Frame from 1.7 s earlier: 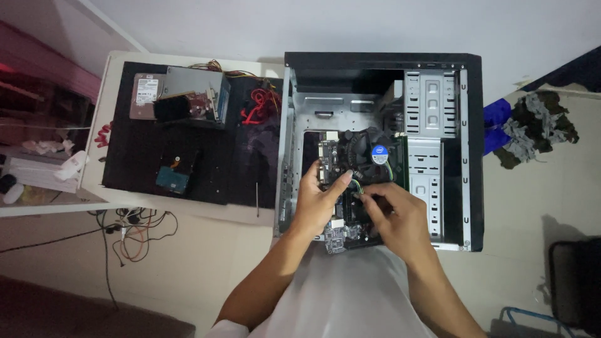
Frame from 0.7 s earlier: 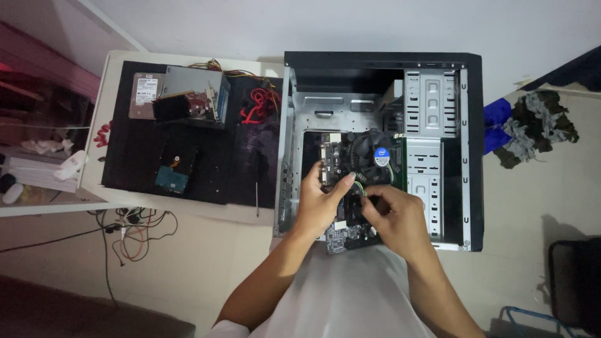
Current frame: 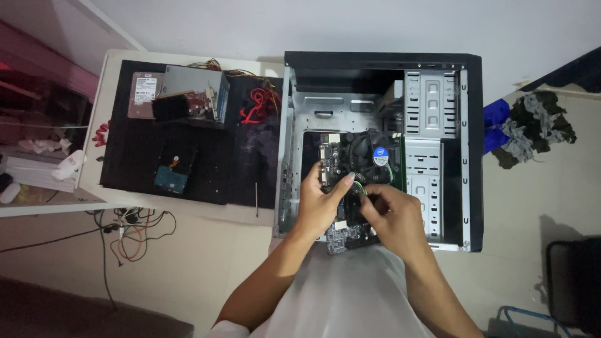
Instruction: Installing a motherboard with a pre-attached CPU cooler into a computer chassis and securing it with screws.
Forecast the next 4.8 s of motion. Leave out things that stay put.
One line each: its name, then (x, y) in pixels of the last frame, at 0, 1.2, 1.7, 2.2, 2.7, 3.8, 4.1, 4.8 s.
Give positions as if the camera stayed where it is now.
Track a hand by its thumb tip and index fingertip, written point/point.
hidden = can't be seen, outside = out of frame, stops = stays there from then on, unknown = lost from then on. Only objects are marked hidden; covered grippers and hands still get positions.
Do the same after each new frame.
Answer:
motherboard with CPU cooler: (363, 189) (361, 188) (359, 188) (359, 190) (360, 188) (356, 187) (343, 186) (289, 193)
left hand: (355, 175)/(342, 163) (350, 170)/(340, 163) (349, 168)/(338, 163) (338, 167)/(331, 167) (346, 166)/(338, 163) (340, 169)/(332, 160) (327, 172)/(320, 164) (262, 187)/(265, 181)
right hand: (363, 197)/(363, 192) (359, 192)/(356, 190) (355, 192)/(356, 188) (410, 179)/(409, 183) (358, 212)/(360, 198) (353, 203)/(350, 197) (344, 203)/(340, 197) (289, 213)/(282, 205)

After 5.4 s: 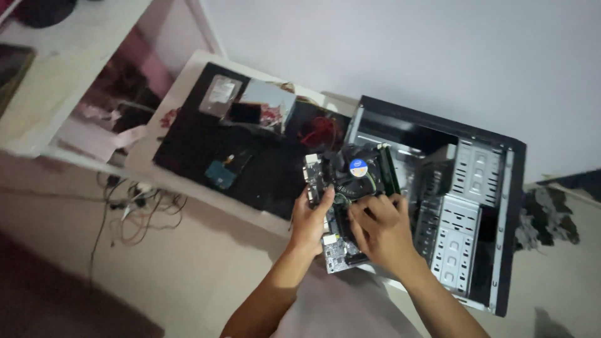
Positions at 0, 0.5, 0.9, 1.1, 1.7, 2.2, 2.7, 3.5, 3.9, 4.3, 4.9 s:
motherboard with CPU cooler: (353, 203) (384, 213) (395, 214) (389, 213) (376, 205) (383, 214) (386, 212) (381, 205) (380, 203) (381, 205) (391, 207)
left hand: (340, 185)/(332, 187) (364, 185)/(358, 192) (374, 213)/(370, 199) (373, 203)/(369, 184) (362, 192)/(359, 183) (365, 202)/(367, 190) (376, 201)/(373, 192) (368, 189)/(365, 183) (370, 185)/(366, 180) (373, 190)/(365, 180) (366, 196)/(369, 185)
right hand: (351, 220)/(352, 215) (433, 222)/(433, 209) (421, 228)/(426, 212) (418, 229)/(421, 213) (407, 222)/(440, 197) (373, 220)/(377, 209) (375, 215)/(375, 212) (362, 215)/(364, 207) (372, 216)/(374, 204) (422, 205)/(444, 194) (423, 201)/(426, 202)

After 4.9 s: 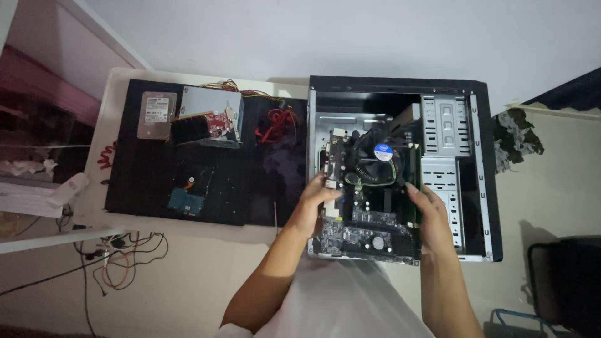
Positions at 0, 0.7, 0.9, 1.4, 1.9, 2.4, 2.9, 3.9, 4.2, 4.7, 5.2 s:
motherboard with CPU cooler: (370, 195) (369, 198) (367, 199) (366, 198) (365, 200) (362, 200) (363, 201) (350, 196) (350, 200) (361, 216) (361, 214)
left hand: (342, 192)/(342, 177) (349, 199)/(343, 180) (350, 200)/(342, 181) (344, 202)/(338, 183) (345, 203)/(338, 184) (337, 205)/(328, 185) (344, 198)/(339, 178) (318, 184)/(316, 174) (324, 193)/(322, 175) (339, 211)/(341, 190) (339, 205)/(342, 187)
right hand: (400, 183)/(403, 178) (397, 192)/(395, 182) (396, 192)/(393, 181) (396, 194)/(394, 179) (396, 198)/(395, 179) (396, 200)/(392, 176) (392, 196)/(390, 178) (381, 211)/(375, 197) (404, 199)/(383, 177) (406, 191)/(400, 186) (405, 185)/(406, 173)

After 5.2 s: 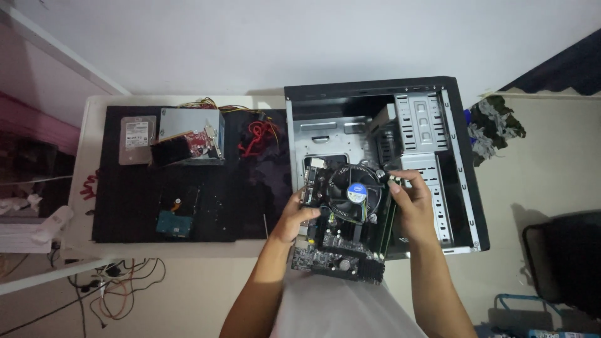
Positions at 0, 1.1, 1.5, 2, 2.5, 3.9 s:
motherboard with CPU cooler: (347, 220) (331, 203) (333, 203) (338, 205) (349, 207) (367, 207)
left hand: (325, 213)/(326, 194) (301, 194)/(298, 185) (304, 193)/(300, 185) (310, 197)/(304, 188) (334, 199)/(325, 189) (355, 213)/(341, 196)
right hand: (386, 186)/(387, 175) (364, 229)/(360, 201) (366, 226)/(363, 201) (386, 194)/(372, 177) (376, 200)/(371, 187) (394, 202)/(386, 192)

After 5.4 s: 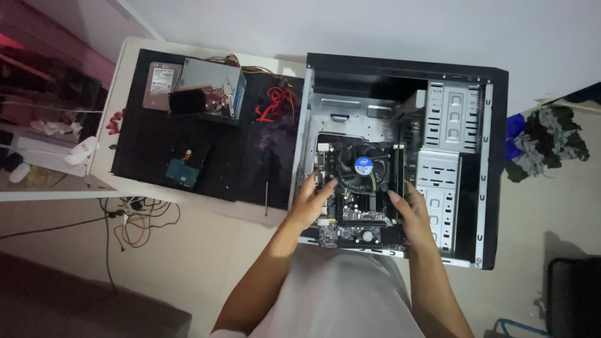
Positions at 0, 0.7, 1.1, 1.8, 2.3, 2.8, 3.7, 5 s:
motherboard with CPU cooler: (361, 195) (359, 195) (357, 194) (353, 196) (362, 193) (364, 194) (423, 186) (398, 181)
left hand: (331, 182)/(332, 174) (334, 180)/(333, 168) (329, 181)/(327, 172) (339, 185)/(321, 168) (316, 169)/(327, 160) (343, 208)/(340, 188) outside (289, 151)/(302, 189)
right hand: (389, 192)/(386, 180) (387, 191)/(382, 179) (387, 194)/(382, 179) (386, 195)/(384, 176) (394, 196)/(392, 179) (395, 190)/(395, 177) (435, 186)/(422, 178) (436, 188)/(422, 180)

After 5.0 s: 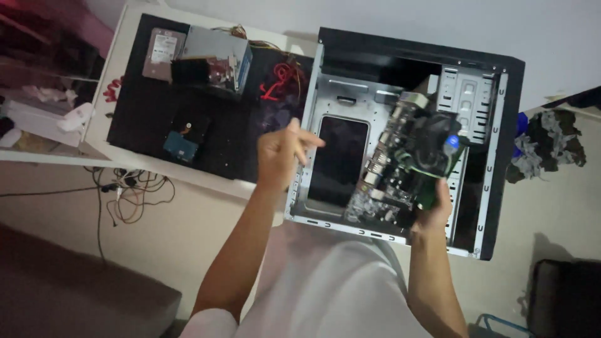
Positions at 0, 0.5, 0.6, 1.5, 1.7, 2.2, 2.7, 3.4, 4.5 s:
motherboard with CPU cooler: (404, 167) (368, 131) (361, 131) (349, 140) (348, 142) (345, 139) stops
left hand: (298, 123)/(308, 165) (317, 119)/(308, 115) (316, 128)/(311, 118) (317, 135)/(314, 123) (317, 136)/(313, 125) (316, 135)/(313, 122) stops
right hand: (442, 175)/(428, 167) (388, 118)/(403, 122) (378, 121)/(387, 127) (368, 131)/(376, 135) (368, 134)/(377, 138) (364, 132)/(380, 137) (368, 135)/(371, 139) stops

